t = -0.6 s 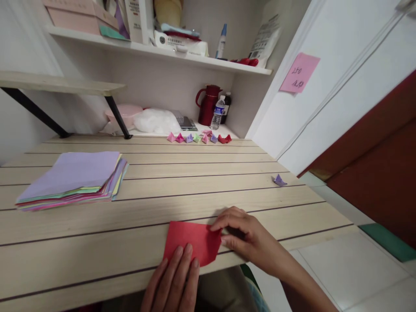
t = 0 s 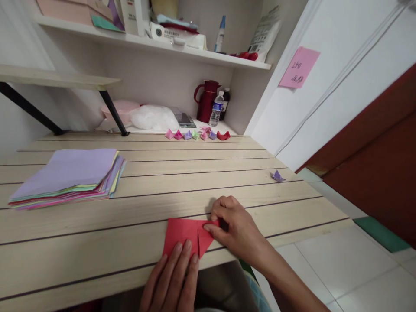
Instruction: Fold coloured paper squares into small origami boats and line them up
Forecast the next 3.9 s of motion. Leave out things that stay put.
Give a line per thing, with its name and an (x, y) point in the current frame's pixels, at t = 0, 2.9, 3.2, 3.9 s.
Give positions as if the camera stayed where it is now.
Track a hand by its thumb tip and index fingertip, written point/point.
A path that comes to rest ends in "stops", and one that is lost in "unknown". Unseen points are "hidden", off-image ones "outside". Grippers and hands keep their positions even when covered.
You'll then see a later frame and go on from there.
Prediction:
red origami paper: (189, 237) (201, 235) (209, 263) (203, 229)
left hand: (187, 279)/(196, 257) (165, 276)/(165, 250) unknown
right hand: (208, 225)/(216, 228) (229, 266)/(214, 248) (231, 283)/(220, 261) (227, 237)/(226, 206)

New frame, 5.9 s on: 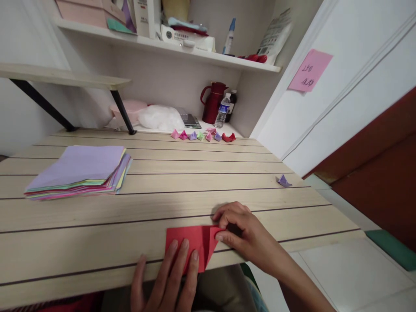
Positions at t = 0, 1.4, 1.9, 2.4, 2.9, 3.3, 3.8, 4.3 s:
red origami paper: (194, 244) hidden hidden (214, 265) (204, 244) (199, 244) (201, 244) (195, 243)
right hand: (215, 232)/(224, 235) (228, 264)/(225, 224) (230, 266)/(227, 229) (209, 238)/(216, 229) (179, 234)/(180, 233) (206, 265)/(190, 225) (221, 260)/(210, 241) (207, 232)/(212, 232)

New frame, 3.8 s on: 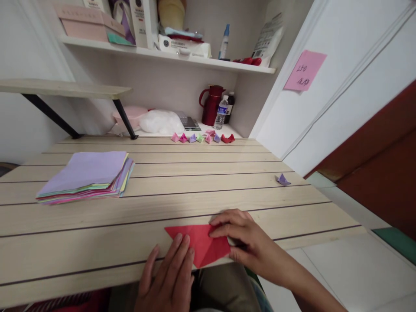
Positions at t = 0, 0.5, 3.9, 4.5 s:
red origami paper: (202, 243) (196, 242) (192, 214) (191, 174)
left hand: (187, 271)/(194, 251) (192, 272)/(196, 253) (180, 225)/(175, 242) (193, 182)/(188, 193)
right hand: (219, 256)/(210, 239) (207, 232)/(211, 231) (178, 192)/(189, 201) (191, 176)/(198, 177)

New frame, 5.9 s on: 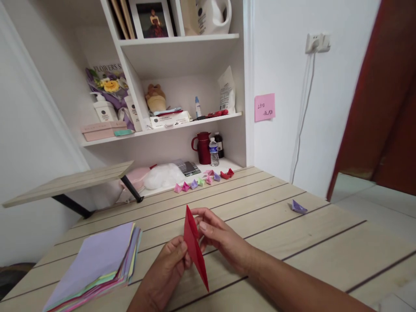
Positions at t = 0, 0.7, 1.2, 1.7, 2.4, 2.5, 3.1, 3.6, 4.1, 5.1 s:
red origami paper: (194, 245) (197, 252) (197, 249) (198, 244) (201, 234) (200, 232) (204, 249) (205, 251) (204, 256) (211, 293)
left hand: (190, 242)/(193, 246) (191, 247)/(194, 255) (190, 243)/(192, 250) (191, 242)/(192, 249) (198, 241)/(200, 243) (199, 241)/(201, 243) (206, 242)/(200, 237) (203, 243)/(202, 237) (200, 251)/(198, 245) (189, 293)/(202, 279)
right hand: (198, 226)/(189, 216) (197, 236)/(188, 225) (196, 244)/(190, 231) (198, 247)/(191, 227) (199, 238)/(199, 230) (201, 238)/(202, 233) (203, 242)/(206, 239) (203, 243)/(206, 240) (204, 245)/(206, 242) (226, 280)/(212, 281)

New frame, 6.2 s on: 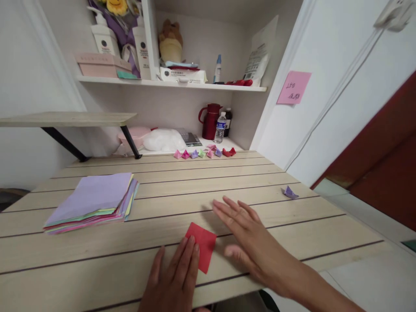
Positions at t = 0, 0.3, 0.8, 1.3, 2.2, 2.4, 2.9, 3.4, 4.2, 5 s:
red origami paper: (201, 245) (201, 249) (211, 281) (210, 281) (209, 276) (210, 268) (217, 272) (215, 276) stops
left hand: (201, 300)/(200, 251) (194, 290)/(205, 256) (194, 300)/(205, 266) (199, 292)/(204, 266) (188, 273)/(191, 254) outside/(217, 280) (212, 308)/(216, 276) outside/(216, 294) (206, 308)/(216, 280) (207, 303)/(215, 272)
right hand: (224, 248)/(212, 213) outside/(198, 244) (224, 301)/(214, 272) (224, 270)/(215, 270) (218, 256)/(221, 260) (219, 257)/(220, 259) (236, 294)/(221, 260) (228, 297)/(215, 266) (219, 256)/(216, 255) (218, 255)/(213, 244)

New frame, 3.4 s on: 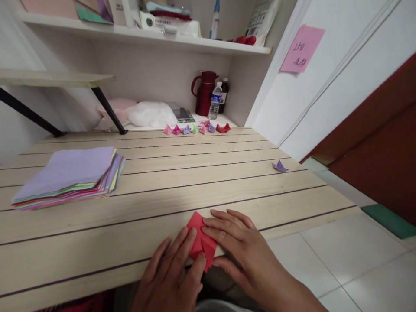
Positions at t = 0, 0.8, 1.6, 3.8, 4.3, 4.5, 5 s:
red origami paper: (202, 241) (201, 240) (200, 239) (212, 221) (200, 241) (201, 242) (205, 242)
left hand: (192, 273)/(202, 255) (193, 266)/(202, 244) (193, 263)/(202, 237) unknown
right hand: (213, 257)/(202, 233) (207, 224)/(203, 223) (205, 223)/(201, 214) (218, 240)/(212, 235) (243, 253)/(233, 235) (221, 256)/(204, 233) (219, 254)/(205, 233)

